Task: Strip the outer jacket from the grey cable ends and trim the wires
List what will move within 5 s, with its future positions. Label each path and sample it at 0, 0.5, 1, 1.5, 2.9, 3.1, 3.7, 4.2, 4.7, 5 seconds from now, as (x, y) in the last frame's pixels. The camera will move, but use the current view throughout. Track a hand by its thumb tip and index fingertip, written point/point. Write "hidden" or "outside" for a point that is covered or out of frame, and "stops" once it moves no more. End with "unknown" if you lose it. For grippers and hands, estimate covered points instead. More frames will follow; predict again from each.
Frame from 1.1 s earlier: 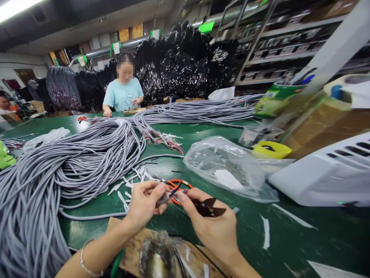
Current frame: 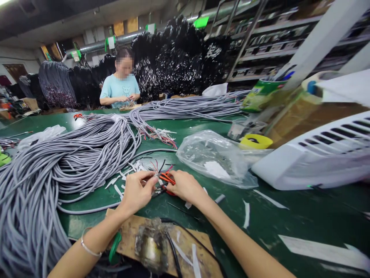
orange-handled scissors: (166, 179) (183, 168) (181, 183) (179, 184) (168, 176) stops
grey cable: hidden hidden hidden hidden hidden hidden (91, 165) (151, 181) (150, 183) (147, 177)
left hand: (157, 178)/(160, 177) (148, 173)/(156, 175) (150, 177)/(159, 177) (156, 182)/(165, 185) outside (90, 221)/(97, 225) (95, 176)/(103, 170) (153, 183)/(158, 188) (154, 183)/(159, 185) (147, 178)/(154, 180)
right hand: (171, 184)/(167, 182) (187, 174)/(181, 171) (171, 180)/(179, 182) (169, 184)/(172, 185) (181, 199)/(179, 204) (191, 211)/(191, 214) (192, 190)/(185, 194) (158, 173)/(158, 178) (155, 173)/(158, 181) (158, 180)/(156, 190)

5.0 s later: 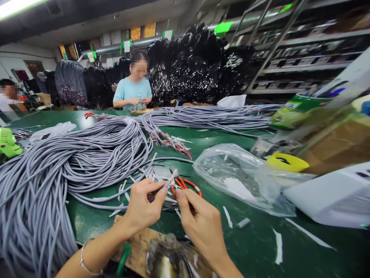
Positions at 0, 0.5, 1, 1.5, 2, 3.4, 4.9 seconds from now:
grey cable: (164, 186) (171, 189) (165, 185) (169, 192) (165, 186) (165, 186) (163, 183)
left hand: (165, 188)/(172, 191) (170, 193)/(176, 188) (165, 187)/(167, 184) (168, 194)/(173, 194) (161, 184)/(167, 194) (169, 186)/(171, 193) (162, 183)/(166, 183)
right hand: (178, 192)/(173, 202) (180, 193)/(177, 206) (181, 194)/(177, 200) (178, 194)/(175, 204) (181, 191)/(178, 195) (175, 192)/(176, 211) (177, 193)/(171, 200)

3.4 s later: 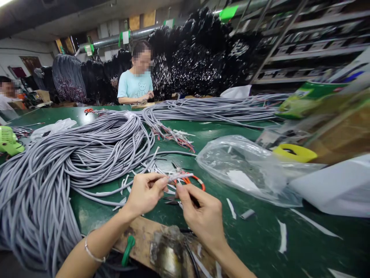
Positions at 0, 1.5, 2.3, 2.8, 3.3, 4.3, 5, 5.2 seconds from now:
grey cable: (168, 179) (166, 176) (169, 179) (172, 185) (175, 188) (173, 173) (162, 177) (168, 182)
left hand: (173, 179)/(175, 186) (166, 177)/(170, 177) (172, 181)/(171, 179) (175, 187)/(174, 184) (179, 190)/(181, 188) (173, 173)/(178, 179) (159, 162)/(163, 173) (168, 167)/(170, 177)
right hand: (178, 185)/(180, 204) (181, 186)/(175, 193) (181, 186)/(177, 196) (184, 185)/(180, 196) (199, 176)/(201, 190) (184, 171)/(178, 177) (166, 179)/(175, 179) (173, 174)/(178, 190)

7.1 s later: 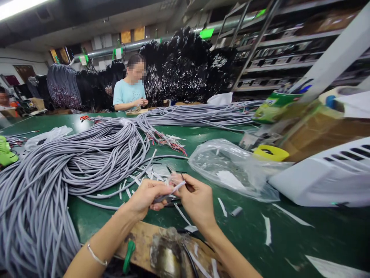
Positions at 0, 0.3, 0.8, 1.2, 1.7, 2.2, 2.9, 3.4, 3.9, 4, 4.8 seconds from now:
grey cable: (169, 192) (165, 196) (160, 190) (152, 169) (162, 179) (148, 172) (169, 186) (169, 183) (158, 178) (168, 186) (150, 172)
left hand: (174, 186)/(175, 195) (175, 186)/(172, 195) (172, 182)/(170, 187) (156, 169)/(155, 170) (170, 180)/(162, 170) (150, 166)/(154, 168) (167, 186)/(173, 190) (167, 183)/(170, 194) (158, 179)/(164, 178) (164, 187)/(173, 189) (156, 175)/(158, 165)
right hand: (172, 176)/(170, 184) (180, 171)/(173, 182) (162, 188)/(157, 178) (164, 186)/(162, 196) (165, 183)/(162, 191) (161, 202)/(154, 208) (175, 184)/(180, 198) (174, 181)/(179, 192) (170, 185)/(168, 195) (178, 185)/(174, 194) (176, 208)/(169, 207)

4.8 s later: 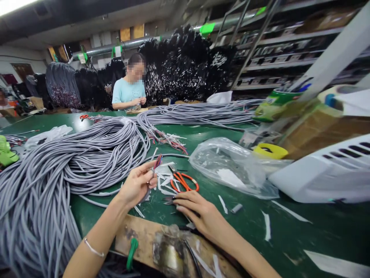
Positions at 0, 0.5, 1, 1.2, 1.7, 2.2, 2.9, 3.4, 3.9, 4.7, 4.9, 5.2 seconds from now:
orange-handled scissors: (182, 181) (182, 181) (182, 181) (182, 181) (182, 181) (182, 181) (182, 181) (179, 180) (188, 190) (195, 197) (198, 190) (231, 182)
black wire cutters: (173, 201) (186, 181) (201, 191) (183, 184) (182, 190) (201, 198) (188, 186) (181, 216) stops
grey cable: (153, 171) (150, 184) (165, 197) (160, 192) (165, 192) (170, 186) (161, 179) (167, 179) (149, 173) (157, 178) (161, 187) (170, 212)
left hand: (159, 173)/(160, 164) (162, 183)/(156, 190) (168, 193)/(176, 214) (165, 191)/(169, 210) (164, 194)/(174, 212) (171, 188)/(172, 170) (170, 179)/(167, 192) (173, 180)/(171, 174) (147, 181)/(156, 187) (165, 179)/(152, 172) (176, 189)/(168, 184) (168, 215)/(171, 212)
right hand: (178, 206)/(171, 205) (181, 183)/(173, 176) (184, 177)/(184, 192) (182, 176)/(175, 181) (174, 189)/(167, 193) (180, 193)/(181, 189) (169, 181)/(167, 192) (181, 183)/(178, 178) (171, 180)/(177, 181) (172, 184)/(180, 196) (170, 187)/(182, 183) (199, 170)/(212, 173)

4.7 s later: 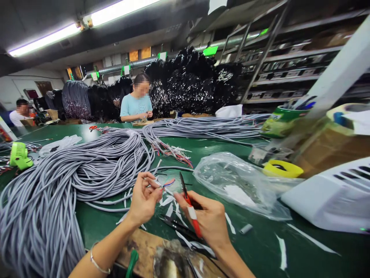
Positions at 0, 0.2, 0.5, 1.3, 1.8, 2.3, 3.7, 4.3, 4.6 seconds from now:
orange-handled scissors: (190, 205) (191, 198) (222, 193) (210, 205) (208, 200) stops
grey cable: (157, 188) (161, 197) (169, 222) (107, 255) hidden hidden hidden hidden hidden
grey cable: hidden hidden hidden hidden (110, 188) (174, 183) (182, 190) stops
left hand: (164, 189)/(153, 181) (176, 199)/(169, 194) (167, 224)/(171, 222) (122, 254)/(128, 256) (118, 190)/(114, 192) (187, 183)/(189, 181) (184, 194)/(188, 192) (183, 194)/(187, 193) (182, 192)/(185, 189)
right hand: (172, 194)/(180, 207) (169, 197)/(182, 194) (198, 182)/(211, 186) (193, 217)/(186, 218) (193, 207)/(189, 206) (203, 212)/(193, 210) (202, 185)/(196, 188) (191, 193)/(188, 205) (189, 194)/(184, 202)

